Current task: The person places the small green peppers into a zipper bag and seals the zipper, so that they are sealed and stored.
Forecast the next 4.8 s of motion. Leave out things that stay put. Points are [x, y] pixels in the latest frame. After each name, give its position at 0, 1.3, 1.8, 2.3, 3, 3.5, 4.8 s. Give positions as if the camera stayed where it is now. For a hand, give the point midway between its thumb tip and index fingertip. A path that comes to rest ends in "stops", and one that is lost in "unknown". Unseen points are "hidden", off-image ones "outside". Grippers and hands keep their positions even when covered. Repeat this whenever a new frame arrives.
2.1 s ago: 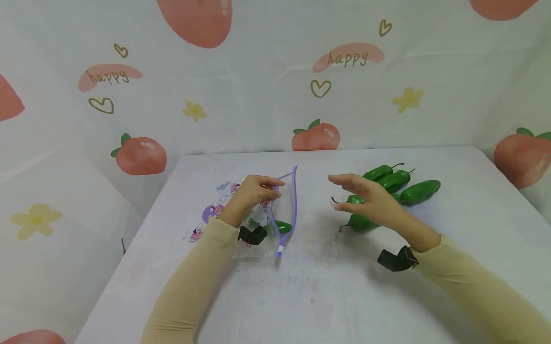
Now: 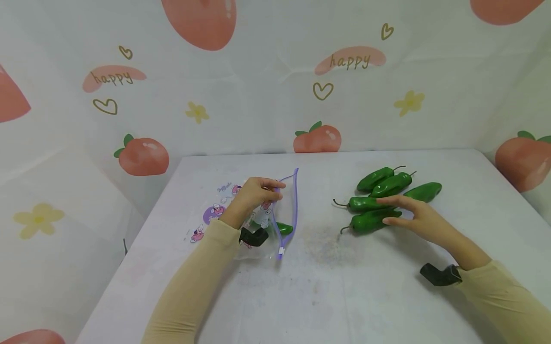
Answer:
right hand: [379, 212] [382, 219] [383, 225] [383, 226] [384, 225] [383, 222] [379, 215]

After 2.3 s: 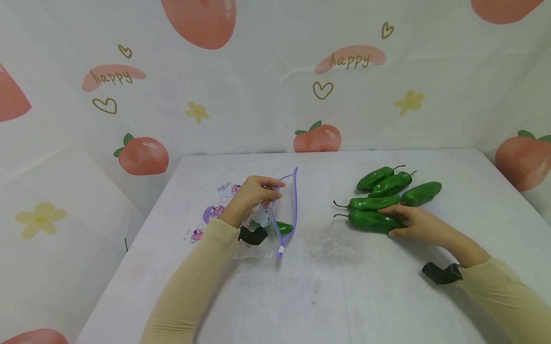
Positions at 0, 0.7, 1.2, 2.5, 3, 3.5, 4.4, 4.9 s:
green pepper: [375, 222] [376, 222] [374, 222] [369, 217] [364, 215] [358, 215] [346, 214] [339, 217]
right hand: [383, 225] [384, 225] [382, 222] [378, 215] [377, 212] [370, 212] [357, 212] [349, 214]

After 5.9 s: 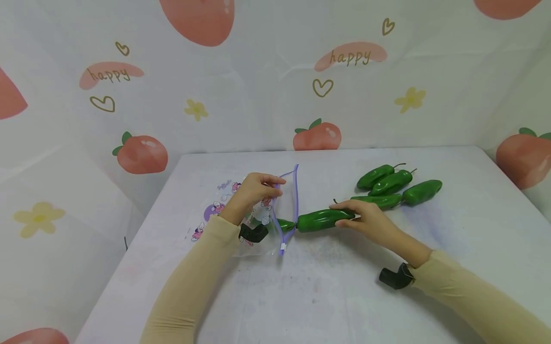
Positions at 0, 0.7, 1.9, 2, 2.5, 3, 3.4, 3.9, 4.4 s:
green pepper: [324, 220] [315, 222] [302, 223] [301, 223] [296, 223] [287, 222] [283, 224] [279, 224] [275, 224]
right hand: [332, 217] [325, 220] [315, 221] [315, 221] [311, 219] [305, 219] [301, 220] [297, 221] [293, 221]

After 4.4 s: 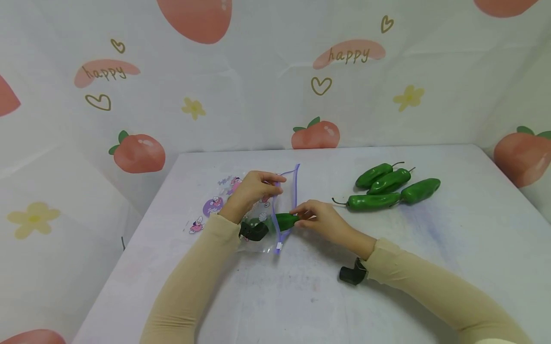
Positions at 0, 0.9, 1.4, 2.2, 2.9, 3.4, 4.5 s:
right hand: [291, 221] [284, 223] [283, 226] [282, 229] [282, 226] [283, 221] [304, 197]

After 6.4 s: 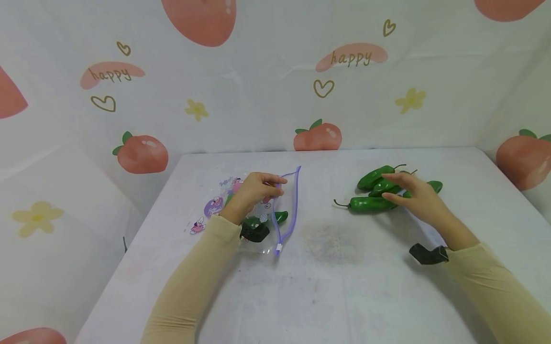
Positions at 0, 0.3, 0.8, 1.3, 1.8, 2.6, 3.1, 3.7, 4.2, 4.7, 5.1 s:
green pepper: [374, 204] [374, 204] [373, 201] [372, 202] [372, 202] [371, 201] [373, 201] [372, 198] [370, 197] [367, 195] [363, 195]
right hand: [383, 186] [381, 192] [377, 200] [375, 204] [375, 205] [376, 205] [377, 204] [377, 202] [376, 200] [374, 198] [372, 198]

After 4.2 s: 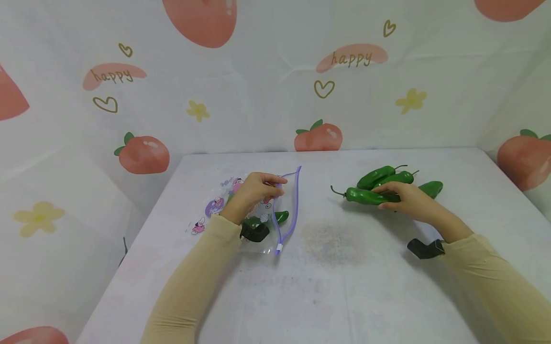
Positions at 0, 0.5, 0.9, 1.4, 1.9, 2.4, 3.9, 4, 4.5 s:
green pepper: [370, 197] [367, 195] [364, 195] [360, 198] [353, 202] [344, 207] [328, 217] [326, 218] [323, 221]
right hand: [377, 200] [374, 198] [372, 199] [366, 201] [360, 205] [352, 210] [334, 219] [333, 220] [328, 223]

